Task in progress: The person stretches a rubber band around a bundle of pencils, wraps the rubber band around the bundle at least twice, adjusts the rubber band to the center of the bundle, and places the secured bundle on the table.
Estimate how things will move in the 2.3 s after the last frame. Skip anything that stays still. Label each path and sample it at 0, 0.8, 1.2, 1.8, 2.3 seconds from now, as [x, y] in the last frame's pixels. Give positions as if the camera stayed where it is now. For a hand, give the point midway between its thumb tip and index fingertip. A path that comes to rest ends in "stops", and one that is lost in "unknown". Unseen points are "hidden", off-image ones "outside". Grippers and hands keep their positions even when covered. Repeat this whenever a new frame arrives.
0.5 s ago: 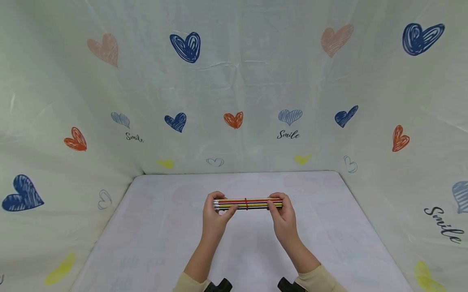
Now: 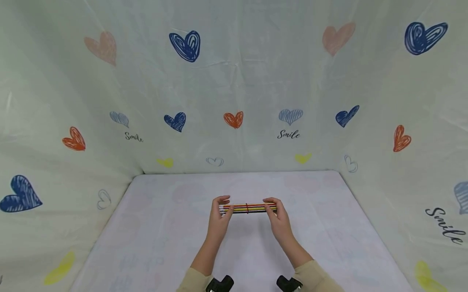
left hand: [228, 202] [223, 209] stops
right hand: [264, 203] [260, 209] stops

